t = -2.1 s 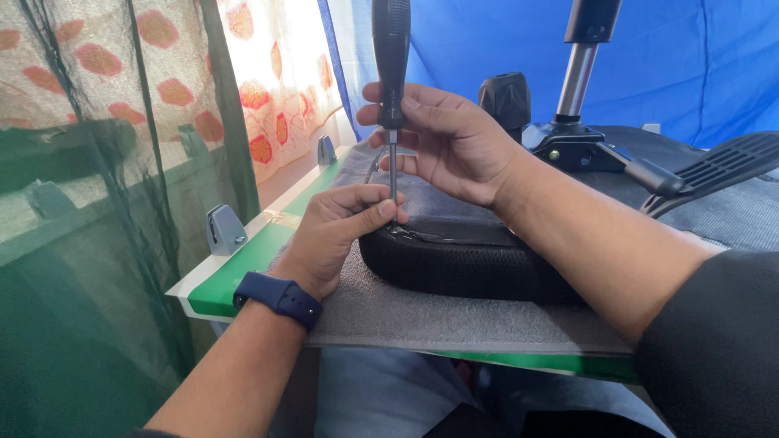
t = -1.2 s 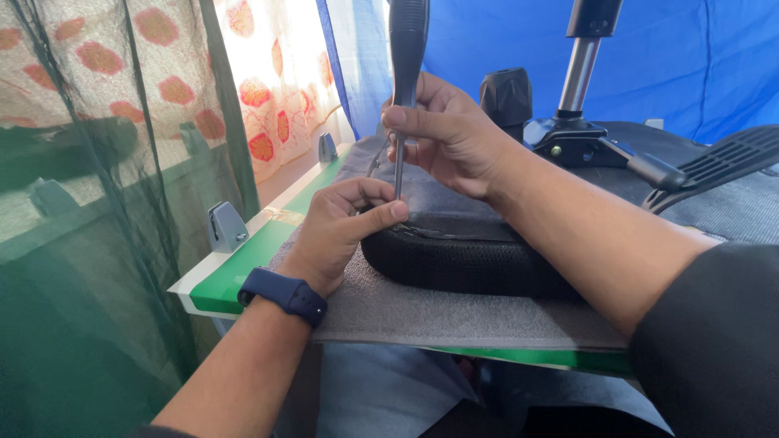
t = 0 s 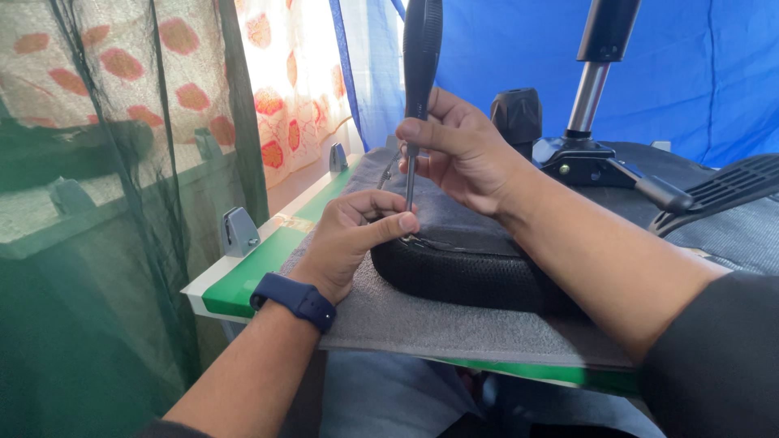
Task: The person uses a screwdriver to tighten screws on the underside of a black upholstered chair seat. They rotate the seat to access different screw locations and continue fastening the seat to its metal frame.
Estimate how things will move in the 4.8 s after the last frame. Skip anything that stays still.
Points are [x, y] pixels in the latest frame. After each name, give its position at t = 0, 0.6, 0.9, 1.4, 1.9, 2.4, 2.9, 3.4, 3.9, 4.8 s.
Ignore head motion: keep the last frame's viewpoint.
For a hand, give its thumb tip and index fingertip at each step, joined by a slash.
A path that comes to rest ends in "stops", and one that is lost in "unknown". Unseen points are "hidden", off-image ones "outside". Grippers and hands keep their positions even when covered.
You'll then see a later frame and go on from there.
black-handled screwdriver: [416, 109] [397, 112] [395, 111] [412, 106] [404, 112] [416, 111] [428, 116] [396, 115] [421, 120] [410, 119]
right hand: [403, 125]/[395, 105] [405, 125]/[386, 95] [392, 131]/[380, 118] [406, 121]/[401, 115] [416, 107]/[385, 114] [439, 96]/[397, 108] [403, 124]/[408, 116] [397, 137]/[383, 118] [435, 112]/[386, 97] [417, 114]/[389, 117]

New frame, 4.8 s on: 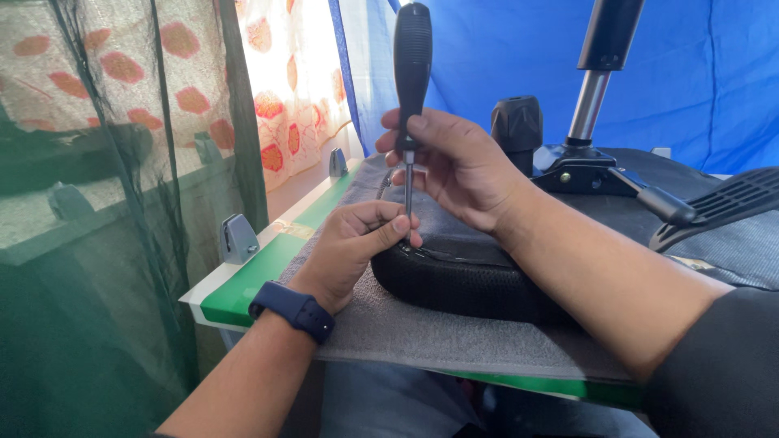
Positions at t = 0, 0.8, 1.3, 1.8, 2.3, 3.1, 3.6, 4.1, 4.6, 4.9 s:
black-handled screwdriver: [410, 124] [421, 122] [410, 122] [402, 124] [405, 122] [411, 125] [410, 122] [403, 125] [395, 129] [406, 124]
left hand: [405, 221]/[415, 224] [409, 232]/[411, 220] [406, 225]/[412, 219] [407, 225]/[409, 222] [408, 223]/[412, 224] [405, 221]/[415, 226] [405, 221]/[409, 223] [401, 219]/[411, 220] [403, 225]/[409, 226] [408, 237]/[413, 220]
right hand: [417, 120]/[389, 122] [414, 121]/[394, 125] [429, 118]/[378, 114] [433, 119]/[387, 118] [426, 116]/[389, 120] [440, 106]/[392, 110] [392, 140]/[395, 119] [416, 119]/[385, 130] [420, 119]/[373, 130] [400, 131]/[404, 138]

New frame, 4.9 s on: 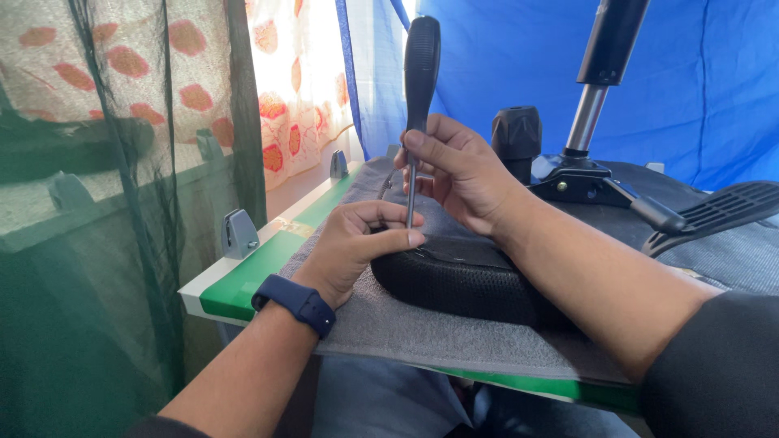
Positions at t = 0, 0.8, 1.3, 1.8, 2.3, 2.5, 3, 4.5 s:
black-handled screwdriver: [416, 128] [407, 126] [421, 123] [420, 124] [445, 130] [440, 131] [459, 123] [402, 127]
left hand: [414, 238]/[418, 223] [416, 236]/[413, 221] [413, 233]/[415, 222] [413, 225]/[415, 223] [405, 216]/[410, 218] [395, 206]/[408, 217] [411, 246]/[415, 207] [411, 229]/[418, 232]
right hand: [410, 134]/[413, 141] [397, 147]/[397, 126] [405, 133]/[427, 128] [434, 112]/[403, 115] [416, 130]/[434, 124] [399, 142]/[430, 124] [435, 92]/[441, 104] [408, 126]/[382, 122]

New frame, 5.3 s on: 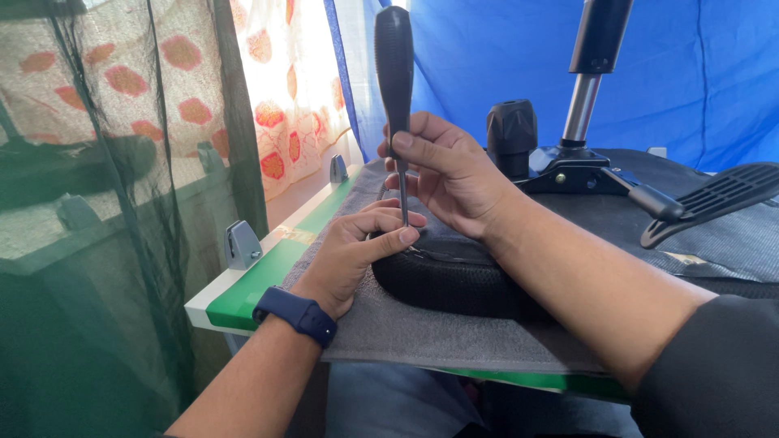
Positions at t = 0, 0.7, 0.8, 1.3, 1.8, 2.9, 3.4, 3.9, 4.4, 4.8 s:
black-handled screwdriver: [398, 129] [391, 132] [392, 132] [396, 137] [395, 138] [396, 134] [400, 135] [397, 138] [409, 138] [412, 136]
right hand: [399, 137]/[392, 134] [401, 147]/[387, 131] [398, 151]/[388, 132] [405, 139]/[387, 132] [410, 131]/[379, 136] [400, 151]/[390, 146] [401, 143]/[393, 145] [399, 143]/[391, 148] [406, 144]/[406, 146] [404, 145]/[423, 149]

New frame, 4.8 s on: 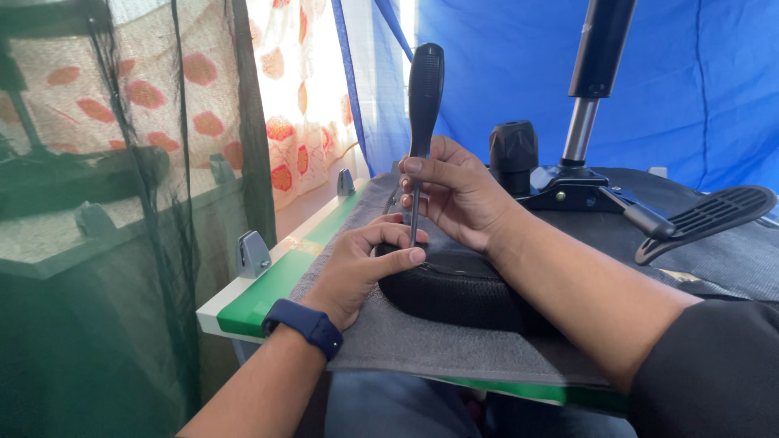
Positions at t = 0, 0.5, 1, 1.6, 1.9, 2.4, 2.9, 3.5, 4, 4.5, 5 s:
black-handled screwdriver: [420, 151] [418, 153] [422, 156] [445, 117] [550, 84] [699, 142] [731, 197] [684, 203] [687, 199] hidden hidden
left hand: [418, 257]/[407, 258] [419, 259]/[414, 260] [416, 252]/[415, 255] [403, 234]/[416, 240] [422, 243]/[410, 212] [413, 220]/[391, 209] [406, 219]/[392, 214] [394, 210]/[393, 213] stops
right hand: [412, 160]/[430, 163] [437, 146]/[391, 141] [406, 165]/[418, 154] [441, 107]/[431, 116] [551, 96]/[544, 100] [687, 163]/[697, 141] [736, 208]/[762, 217] [679, 195]/[708, 201] [703, 208]/[716, 207] [744, 240]/[757, 237] [742, 263]/[753, 258]

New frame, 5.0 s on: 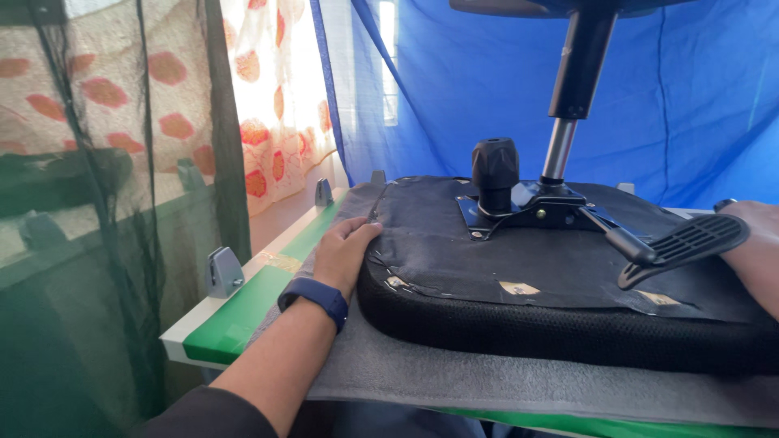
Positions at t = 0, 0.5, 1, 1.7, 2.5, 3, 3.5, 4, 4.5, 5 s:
left hand: [376, 225]/[370, 220] [375, 224]/[367, 222] [371, 224]/[369, 223] [371, 221]/[370, 220] [372, 220]/[371, 220] [375, 217]/[378, 215] [377, 223]/[369, 217] [365, 221]/[355, 240] [487, 232]/[456, 231] [420, 240]/[386, 222]
right hand: [695, 275]/[705, 271] [623, 213]/[631, 206] [554, 172]/[561, 163] [495, 162]/[502, 153] [569, 174]/[577, 163] [667, 212]/[681, 201] [671, 221]/[684, 207] [566, 147]/[568, 133] [543, 165]/[581, 132] [543, 140]/[548, 141]

